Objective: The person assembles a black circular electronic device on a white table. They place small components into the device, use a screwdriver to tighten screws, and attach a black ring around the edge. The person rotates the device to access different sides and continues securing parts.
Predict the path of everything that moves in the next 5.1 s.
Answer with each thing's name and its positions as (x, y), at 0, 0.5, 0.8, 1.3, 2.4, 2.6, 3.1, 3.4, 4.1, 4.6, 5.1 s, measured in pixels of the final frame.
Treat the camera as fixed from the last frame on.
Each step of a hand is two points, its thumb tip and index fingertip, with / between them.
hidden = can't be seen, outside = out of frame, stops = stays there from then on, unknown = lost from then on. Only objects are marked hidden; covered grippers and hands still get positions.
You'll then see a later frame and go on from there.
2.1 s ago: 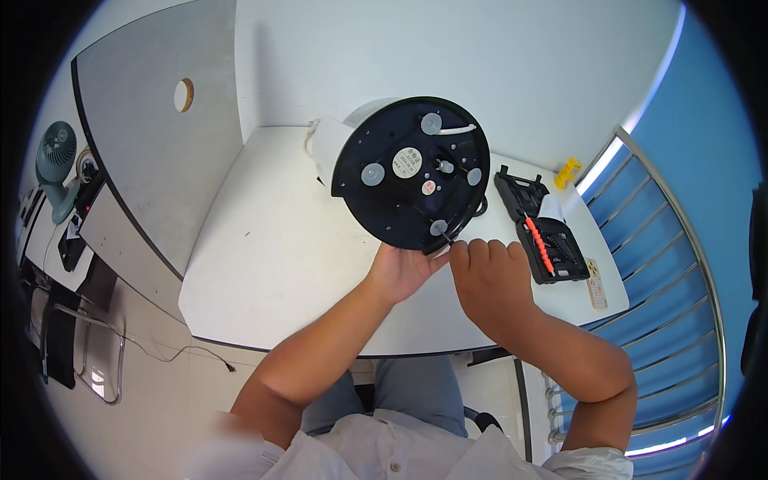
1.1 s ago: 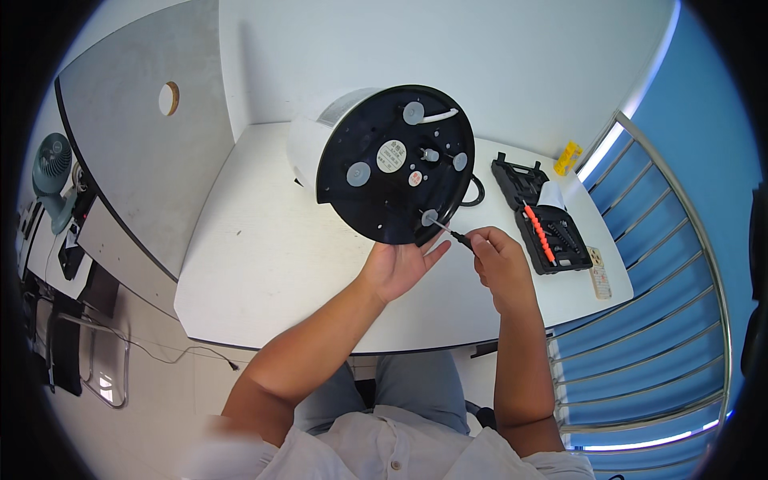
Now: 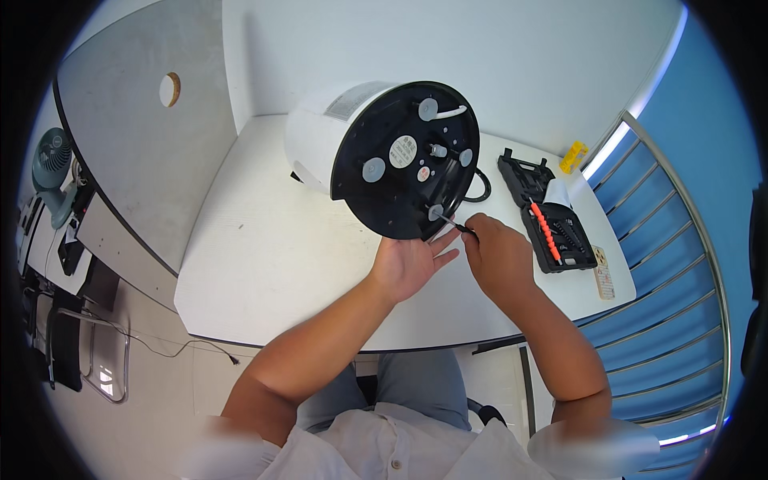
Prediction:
black-handled screwdriver: (463, 229) (465, 220) (458, 196) (416, 186) (413, 185) (413, 186) (421, 186) (419, 189) (469, 175) (469, 192) (477, 182)
left hand: (404, 203)/(443, 202) (404, 203)/(447, 204) (400, 204)/(445, 202) (402, 200)/(444, 195) (404, 200)/(446, 196) (406, 201)/(447, 196) (412, 201)/(450, 200) (411, 202)/(446, 203) (400, 205)/(425, 210) (335, 196)/(296, 186) (376, 99)/(378, 54)
right hand: (470, 235)/(475, 231) (473, 223)/(474, 224) (472, 213)/(470, 195) (438, 204)/(433, 187) (437, 203)/(429, 188) (437, 206)/(428, 190) (436, 198)/(444, 189) (432, 199)/(443, 190) (457, 187)/(453, 168) (446, 201)/(450, 190) (454, 186)/(460, 173)

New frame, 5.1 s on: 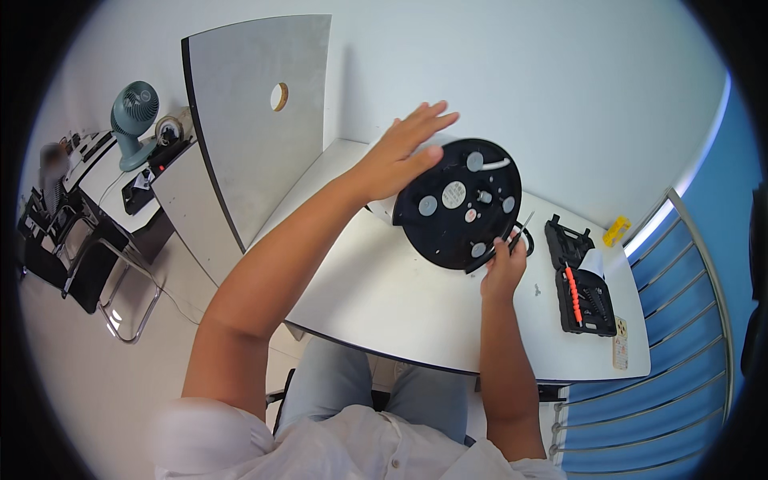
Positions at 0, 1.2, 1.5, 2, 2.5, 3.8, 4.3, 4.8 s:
white appliance with black round base: (449, 200) (416, 207) (410, 203) (407, 198) (393, 210) (382, 210) stops
black-handled screwdriver: (517, 238) (504, 177) (487, 177) (485, 190) (467, 244) (431, 255) (426, 259) (423, 263)
left hand: (445, 156)/(453, 118) (366, 207)/(391, 129) (374, 224)/(374, 161) (382, 215)/(372, 156) (437, 165)/(432, 161) (419, 165)/(411, 156) (412, 168)/(405, 155) (409, 170)/(401, 156)
right hand: (497, 237)/(505, 227) (488, 180)/(489, 165) (475, 183)/(475, 169) (470, 195)/(470, 181) (468, 258)/(471, 251) (435, 271)/(440, 258) (431, 276)/(436, 263) (427, 278)/(433, 264)

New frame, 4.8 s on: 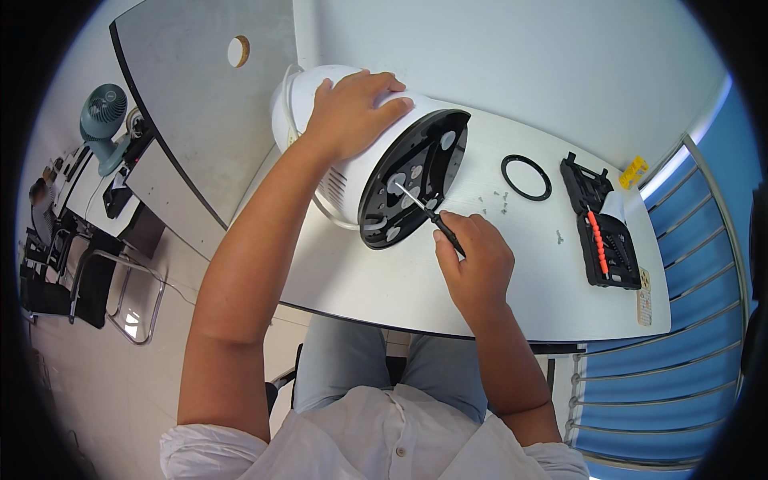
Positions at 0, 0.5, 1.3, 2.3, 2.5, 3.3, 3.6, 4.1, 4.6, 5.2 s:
white appliance with black round base: (371, 158) (370, 157) (367, 164) (355, 159) (357, 158) (359, 160) (359, 161) (358, 164) (359, 164) hidden
black-handled screwdriver: (433, 216) (437, 215) (429, 225) (426, 235) (431, 231) (425, 243) (430, 239) (423, 243) stops
left hand: (405, 104)/(393, 90) (409, 106)/(396, 86) (399, 115)/(379, 86) (386, 131)/(361, 85) (390, 135)/(366, 89) (388, 141)/(385, 95) unknown
right hand: (439, 234)/(445, 217) (433, 230)/(445, 220) (434, 239)/(441, 229) (428, 248)/(432, 246) (432, 245)/(441, 230) (426, 251)/(437, 251) (430, 250)/(445, 250) (425, 247)/(435, 252) (434, 259)/(439, 248) (425, 255)/(426, 261)

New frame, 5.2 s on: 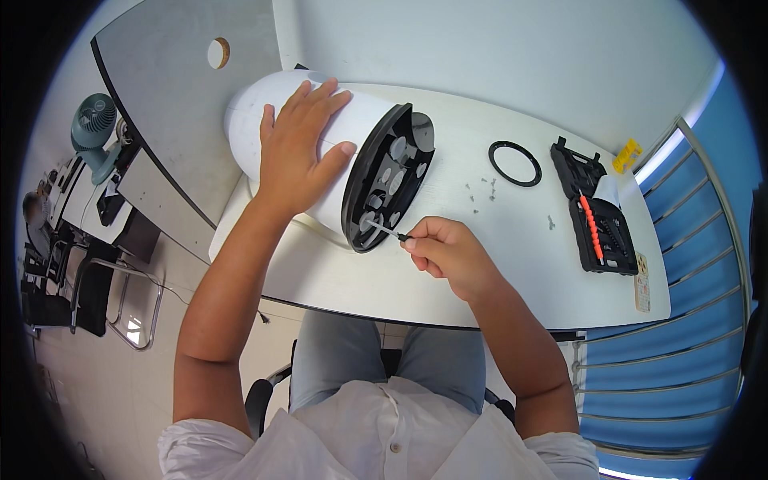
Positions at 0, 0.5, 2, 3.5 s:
black-handled screwdriver: (402, 238) (408, 241) (450, 182) (446, 180)
right hand: (406, 245)/(408, 251) (403, 254)/(423, 250) (456, 190)/(462, 192) (453, 188)/(458, 185)

